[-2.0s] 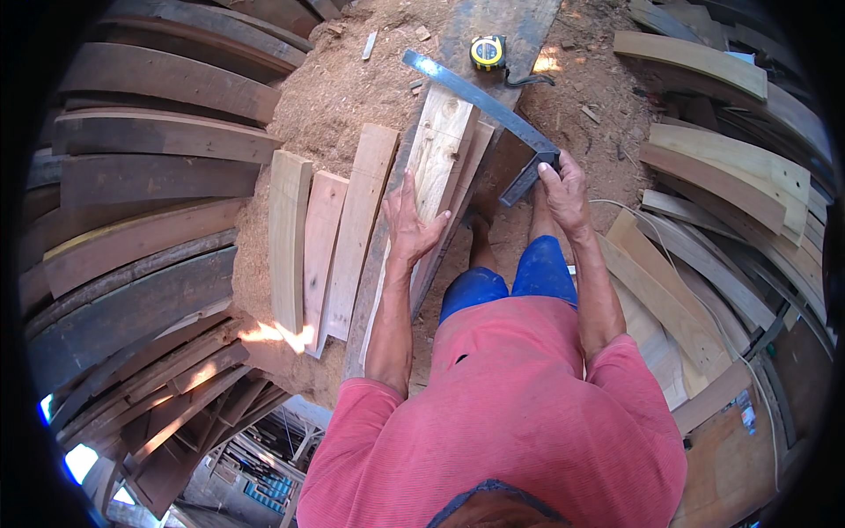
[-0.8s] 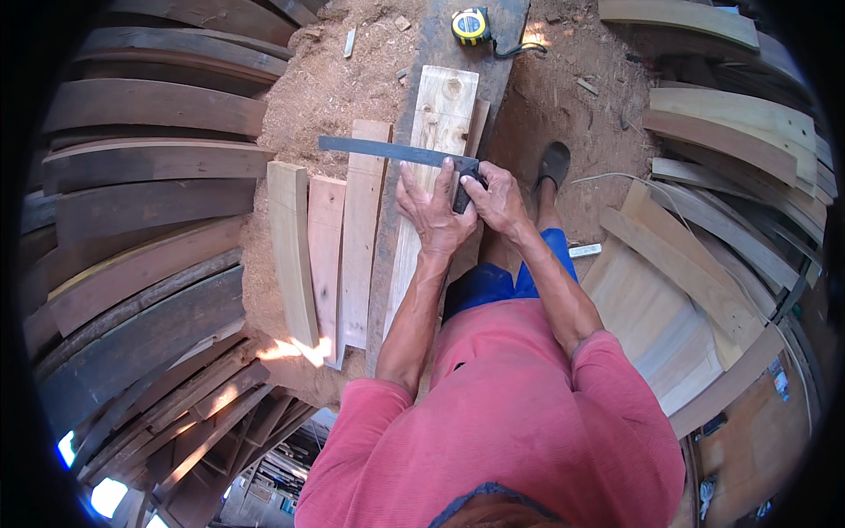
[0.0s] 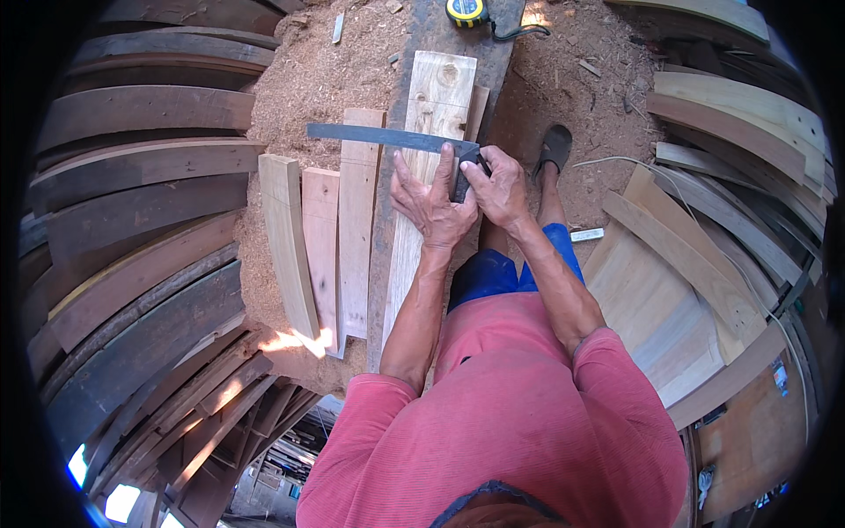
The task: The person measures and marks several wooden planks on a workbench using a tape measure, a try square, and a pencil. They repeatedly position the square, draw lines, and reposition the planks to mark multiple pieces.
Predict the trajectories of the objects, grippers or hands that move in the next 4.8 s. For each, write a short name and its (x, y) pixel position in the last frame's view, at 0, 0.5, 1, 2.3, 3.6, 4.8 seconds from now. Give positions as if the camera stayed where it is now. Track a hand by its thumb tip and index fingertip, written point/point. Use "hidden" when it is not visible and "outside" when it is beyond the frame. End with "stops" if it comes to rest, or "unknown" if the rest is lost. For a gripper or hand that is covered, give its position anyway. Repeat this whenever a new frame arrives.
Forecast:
black pencil: (485, 165) (485, 164) (486, 166) (518, 148) (508, 134) (496, 159)
left hand: (468, 178)/(452, 144) (470, 179)/(453, 144) (469, 181)/(453, 144) (476, 183)/(454, 144) (485, 184)/(461, 145) (475, 192)/(453, 154)
right hand: (465, 165)/(474, 167) (464, 166)/(474, 166) (465, 166)/(475, 166) (498, 141)/(505, 135) (498, 138)/(491, 132) (478, 164)/(473, 166)

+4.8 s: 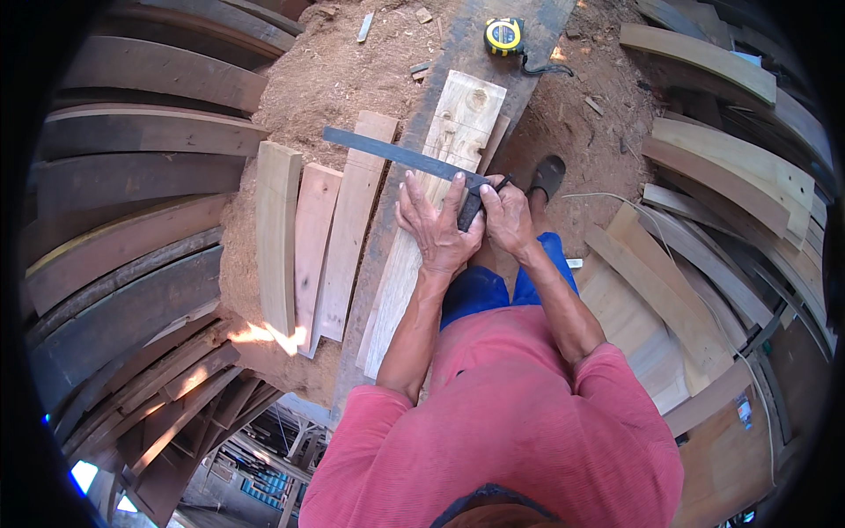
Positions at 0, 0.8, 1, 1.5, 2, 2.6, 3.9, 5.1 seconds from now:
metal try square with dark handle: (429, 165) (428, 163) (428, 163) (428, 162) (428, 161) (425, 163) (429, 160) (665, 141)
black pencil: (502, 185) (502, 179) (502, 180) (502, 179) (524, 170) (482, 161) (503, 188) (648, 204)
left hand: (476, 213)/(463, 174) (478, 212)/(466, 172) (478, 211)/(466, 172) (479, 211)/(466, 172) (479, 211)/(467, 171) (484, 216)/(470, 175) (476, 209)/(465, 170) (414, 282)/(395, 242)
right hand: (484, 187)/(477, 188) (484, 184)/(482, 189) (483, 184)/(480, 189) (484, 185)/(481, 188) (501, 169)/(500, 166) (474, 164)/(469, 156) (495, 189)/(493, 188) (662, 182)/(648, 168)

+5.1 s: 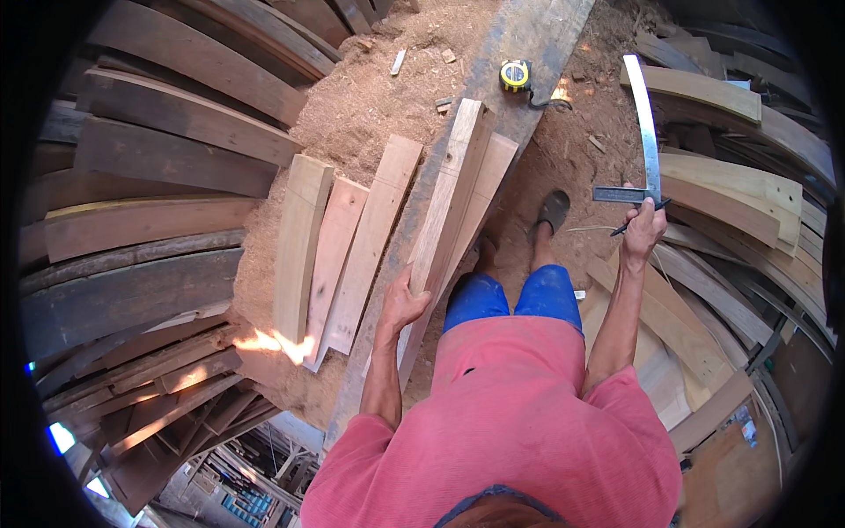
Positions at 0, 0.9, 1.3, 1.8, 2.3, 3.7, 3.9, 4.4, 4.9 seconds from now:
metal try square with dark handle: (651, 161) (477, 214) (468, 208) (468, 185) (472, 183) (485, 188) stops
pale knotty wooden plank: (438, 218) (426, 234) stops
black pencil: (639, 218) (476, 229) (493, 178) (485, 187) (487, 189) (499, 176) (508, 158) (481, 164) (484, 172)
left hand: (428, 290)/(412, 254) (458, 244)/(456, 225) (434, 209)/(422, 191) (477, 226)/(471, 187) stops
right hand: (650, 197)/(638, 186) (459, 231)/(466, 233) (486, 183)/(485, 180) (485, 194)/(475, 178) (490, 199)/(473, 176) (490, 178)/(484, 165) (491, 156)/(495, 146) (479, 173)/(474, 159) (483, 176)/(476, 169)

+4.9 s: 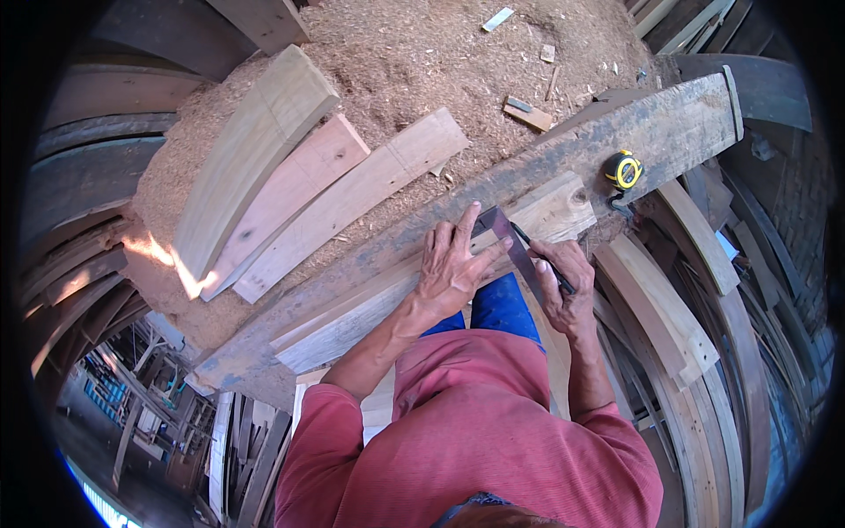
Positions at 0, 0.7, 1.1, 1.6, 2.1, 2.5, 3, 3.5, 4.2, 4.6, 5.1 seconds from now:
metal try square with dark handle: (514, 246) (512, 247) (513, 249) (497, 231) (497, 233) (498, 232) (509, 247) (508, 247) (496, 231) stops
black pencil: (543, 257) (550, 265) (567, 282) (513, 254) (508, 254) (507, 253) (562, 254) (540, 250) (512, 253) (507, 254) (514, 252)
right hand: (540, 261)/(535, 243) (540, 260)/(533, 243) (557, 282)/(556, 275) (509, 261)/(512, 238) (506, 262)/(508, 243) (510, 260)/(511, 242) (540, 249)/(541, 235) (536, 251)/(534, 234) (510, 260)/(512, 237) (506, 262)/(509, 239) (514, 258)/(514, 238)

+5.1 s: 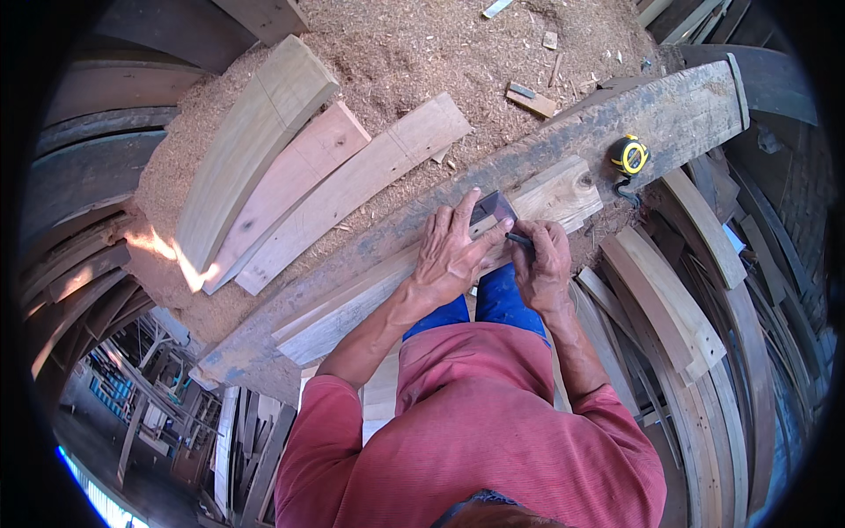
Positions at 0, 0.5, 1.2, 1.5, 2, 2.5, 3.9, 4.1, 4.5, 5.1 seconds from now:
metal try square with dark handle: (506, 214) (507, 213) (514, 230) (515, 232) (494, 218) (503, 215) (513, 234) (511, 233) stops
black pencil: (519, 239) (520, 238) (551, 243) (568, 264) (510, 239) (513, 238) (562, 244) (545, 237) (555, 256) (538, 238)
left hand: (482, 260)/(512, 225) (481, 260)/(513, 223) (480, 255)/(512, 221) (483, 256)/(511, 223) (476, 269)/(497, 233) (478, 264)/(506, 229) (477, 265)/(506, 228) stops
right hand: (518, 245)/(519, 225) (523, 241)/(521, 224) (544, 244)/(539, 228) (561, 261)/(559, 257) (508, 247)/(510, 224) (513, 246)/(514, 223) (538, 236)/(538, 222) (534, 236)/(533, 217) (547, 252)/(540, 242) (532, 238)/(526, 224)

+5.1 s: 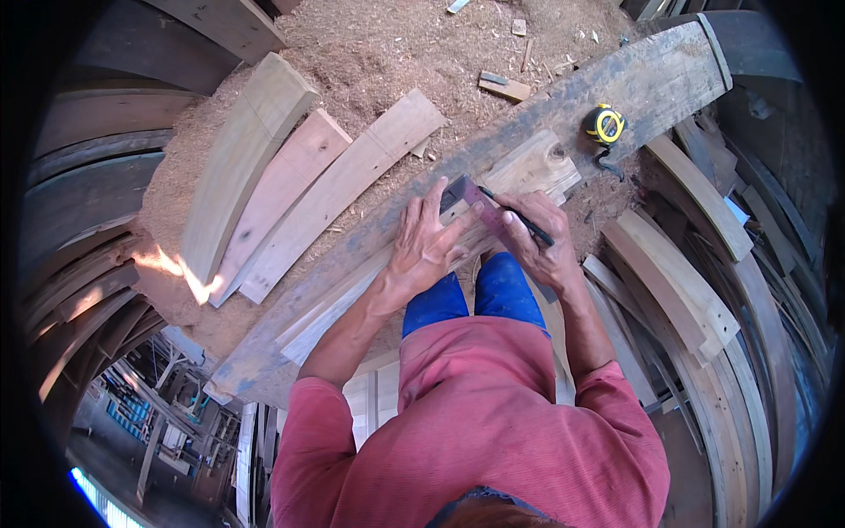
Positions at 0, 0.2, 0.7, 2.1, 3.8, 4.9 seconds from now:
metal try square with dark handle: (488, 213) (491, 215) (398, 230) (466, 186) (467, 191) (465, 176)
black pencil: (516, 216) (547, 251) (492, 319) (512, 236) (539, 245) (519, 208)
left hand: (458, 251)/(482, 206) (460, 250)/(481, 206) (401, 270)/(384, 233) (482, 252)/(496, 221) (481, 257)/(496, 225) (487, 251)/(502, 217)
right hand: (510, 217)/(504, 204) (536, 246)/(531, 240) (466, 316)/(468, 300) (494, 237)/(493, 239) (534, 238)/(530, 231) (517, 214)/(512, 198)

